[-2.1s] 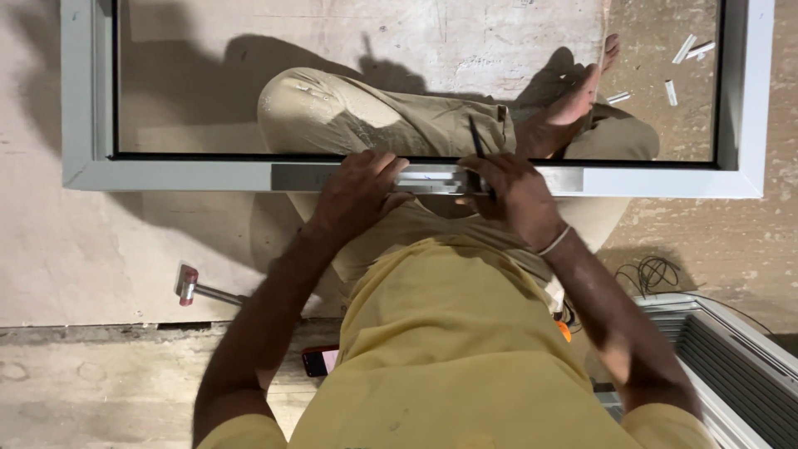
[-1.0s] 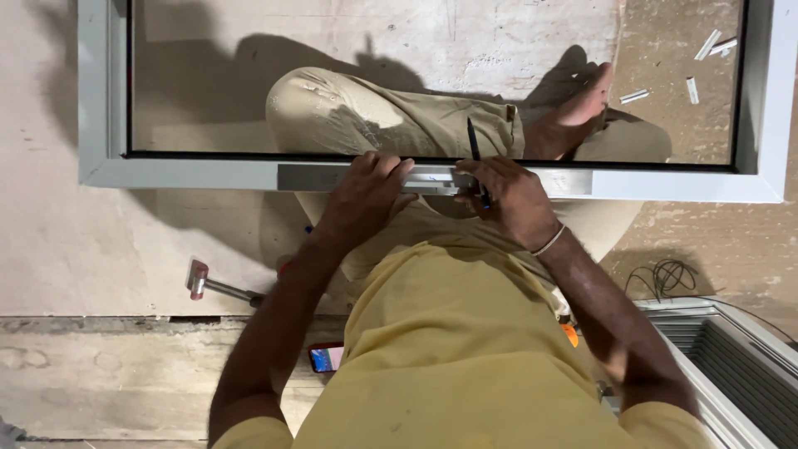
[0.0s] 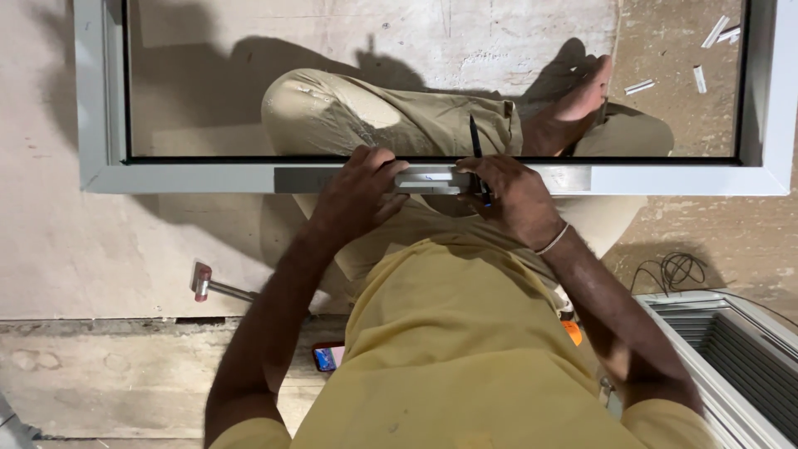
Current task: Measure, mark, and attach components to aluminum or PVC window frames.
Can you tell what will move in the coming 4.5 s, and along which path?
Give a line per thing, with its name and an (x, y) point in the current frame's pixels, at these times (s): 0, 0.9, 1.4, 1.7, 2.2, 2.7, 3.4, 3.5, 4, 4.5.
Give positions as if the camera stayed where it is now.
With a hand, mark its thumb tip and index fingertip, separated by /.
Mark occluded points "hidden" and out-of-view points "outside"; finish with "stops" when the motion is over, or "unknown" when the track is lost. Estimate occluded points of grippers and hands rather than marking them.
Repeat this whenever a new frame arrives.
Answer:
slotted metal template: (431, 178) (433, 182) (433, 182) (429, 182) (432, 181) (410, 188) (402, 191) (404, 187) (405, 179) (403, 180)
black pen with blue end: (479, 160) (479, 162) (479, 161) (477, 164) (480, 163) (478, 188) (453, 164) (455, 157) (455, 149) (452, 151)
left hand: (404, 201)/(404, 166) (403, 203)/(404, 168) (404, 202)/(403, 167) (404, 205)/(401, 166) (408, 203)/(402, 165) (366, 208)/(350, 170) (294, 343)/(278, 333) (301, 344)/(284, 333) (311, 345)/(297, 345) (310, 344)/(297, 344)
right hand: (467, 201)/(462, 166) (464, 200)/(462, 171) (462, 200)/(460, 168) (467, 203)/(459, 163) (467, 202)/(460, 170) (455, 208)/(450, 178) (437, 213)/(440, 186) (443, 209)/(449, 184) (441, 201)/(448, 176) (440, 200)/(444, 177)

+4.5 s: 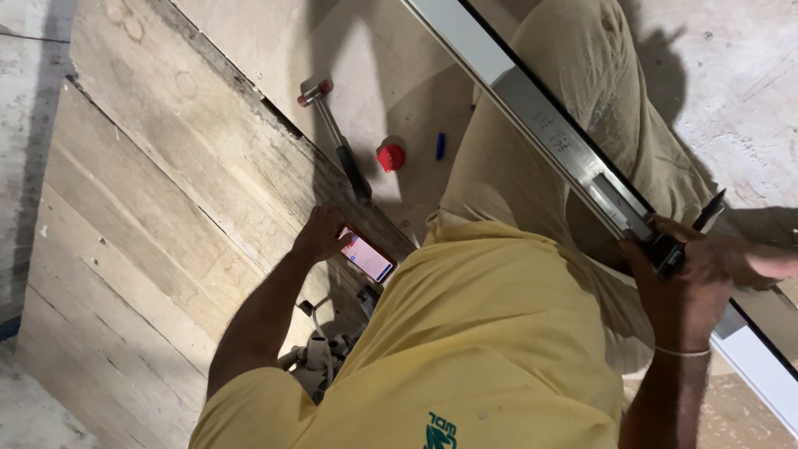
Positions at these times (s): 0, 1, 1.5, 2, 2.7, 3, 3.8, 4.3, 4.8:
slotted metal template: (616, 203) (618, 199) (608, 209) (615, 207) (640, 203) (647, 203) (615, 213) (622, 217) (625, 218)
black pen with blue end: (698, 224) (705, 220) (666, 255) (700, 227) (729, 222) (737, 224) (689, 255) (695, 248) (695, 248)
left hand: (351, 238)/(341, 229) (349, 226)/(342, 220) (507, 211)/(510, 179) (403, 127)/(394, 106) (357, 160)/(349, 146) (377, 159)/(366, 147) (587, 222)/(625, 191) (591, 224)/(618, 191) (591, 224)/(617, 191)
right hand: (629, 247)/(663, 236) (632, 243)/(667, 231) (622, 250)/(651, 227) (630, 245)/(662, 230) (651, 244)/(682, 227) (661, 245)/(689, 227) (639, 254)/(671, 232) (639, 261)/(671, 243) (640, 261)/(671, 244)

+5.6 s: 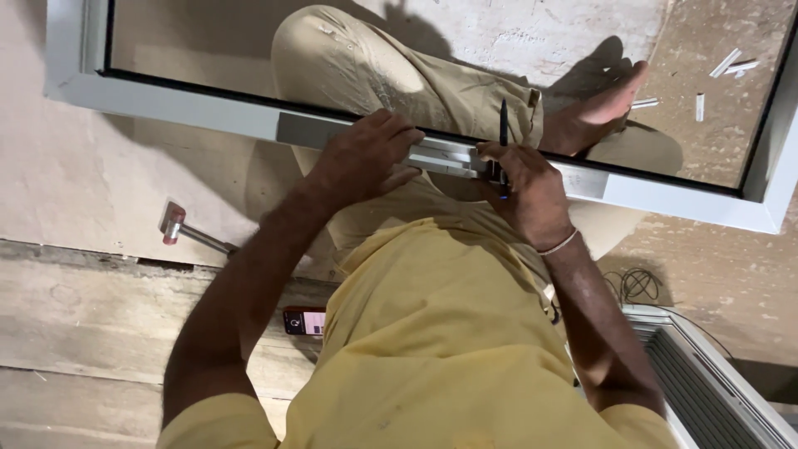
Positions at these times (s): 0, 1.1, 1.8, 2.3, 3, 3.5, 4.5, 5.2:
black pen with blue end: (504, 147) (511, 153) (512, 155) (513, 155) (517, 153) (526, 164) (445, 177) (460, 153)
right hand: (477, 184)/(483, 151) (484, 189)/(492, 157) (487, 191)/(492, 158) (487, 191)/(493, 158) (481, 191)/(496, 157) (502, 182)/(505, 149) (434, 179)/(436, 165) (452, 152)/(451, 157)

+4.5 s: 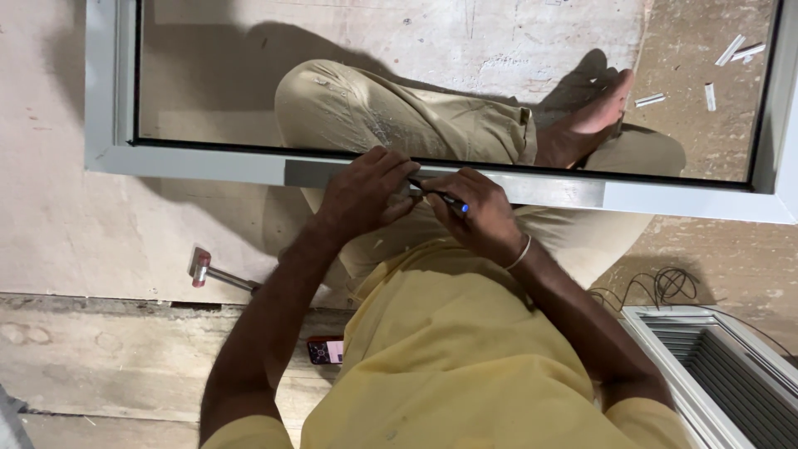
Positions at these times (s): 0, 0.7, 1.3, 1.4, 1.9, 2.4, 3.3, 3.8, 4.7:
black pen with blue end: (440, 196) (453, 171) (486, 166) (486, 168) (478, 170) (471, 168) (440, 211) (433, 208) (503, 219)
right hand: (431, 198)/(430, 186) (444, 171)/(446, 176) (475, 170)/(493, 180) (474, 170)/(493, 180) (468, 184)/(490, 186) (468, 177)/(486, 173) (440, 227)/(432, 200) (431, 221)/(422, 195) (492, 221)/(497, 202)

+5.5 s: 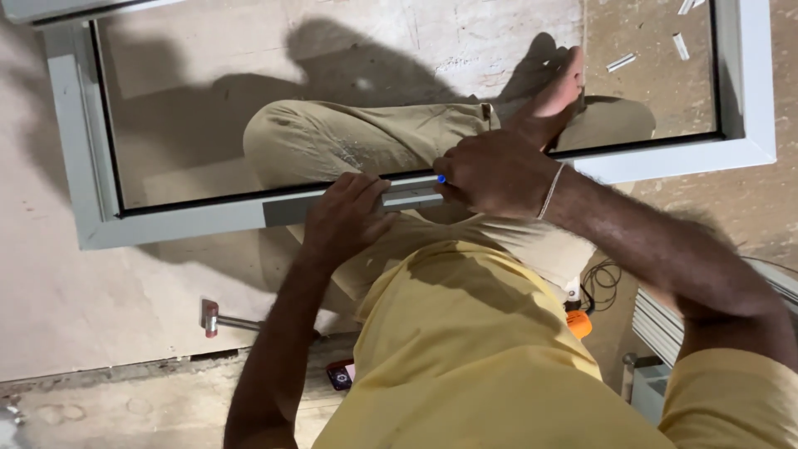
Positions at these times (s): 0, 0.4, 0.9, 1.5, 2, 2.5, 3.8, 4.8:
slotted metal template: (416, 193) (418, 193) (419, 195) (420, 196) (397, 216) (182, 282) (206, 363) (206, 363)
black pen with blue end: (445, 183) (444, 186) (408, 170) (505, 156) (623, 131) (567, 144) (478, 189) (433, 228)
blue pen cap: hidden hidden hidden hidden hidden (313, 243) hidden (390, 245)
left hand: (394, 219)/(385, 184) (395, 217)/(386, 182) (391, 216)/(386, 182) (393, 218)/(384, 185) (369, 246)/(353, 218) (225, 266)/(223, 278) (310, 262)/(310, 256) (397, 248)/(390, 231)
right hand: (438, 190)/(458, 185) (445, 199)/(454, 190) (403, 187)/(425, 182) (475, 156)/(463, 144) (588, 136)/(579, 125) (548, 129)/(532, 111) (474, 186)/(474, 135) (418, 233)/(406, 222)

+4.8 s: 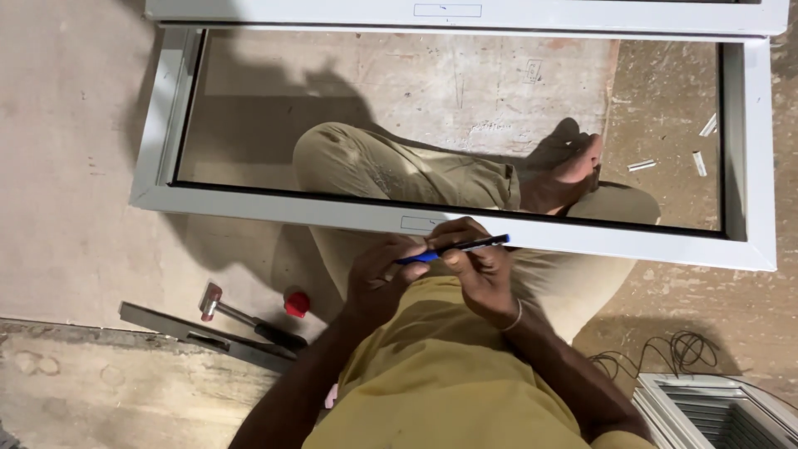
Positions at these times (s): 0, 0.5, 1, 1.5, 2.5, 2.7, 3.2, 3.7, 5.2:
black pen with blue end: (464, 246) (445, 241) (429, 260) (310, 282) (318, 280) (319, 280) (319, 280) hidden hidden
blue pen cap: (419, 258) (414, 257) (405, 266) hidden hidden hidden hidden hidden hidden
white window frame with black gasket: (451, 128) (451, 128) (451, 128) (451, 128) (451, 128) (461, 118) (470, 83) outside (540, 58)
white window frame with black gasket: (455, 7) (455, 7) (455, 7) (455, 7) (455, 7) (455, 7) outside outside (608, 140)
left hand: (422, 266)/(420, 248) (417, 260)/(411, 252) (403, 271)/(398, 258) (311, 287)/(303, 285) (290, 219)/(251, 233) (413, 268)/(390, 223) (460, 211)/(447, 172) (415, 121)/(422, 91) (466, 235)/(464, 219)
right hand: (447, 253)/(436, 243) (425, 250)/(415, 255) (441, 255)/(438, 248) (419, 269)/(421, 249) (510, 183)/(521, 144) (502, 92)/(526, 38) (521, 104)/(530, 56) (505, 166)/(518, 108) (600, 331)/(628, 322)

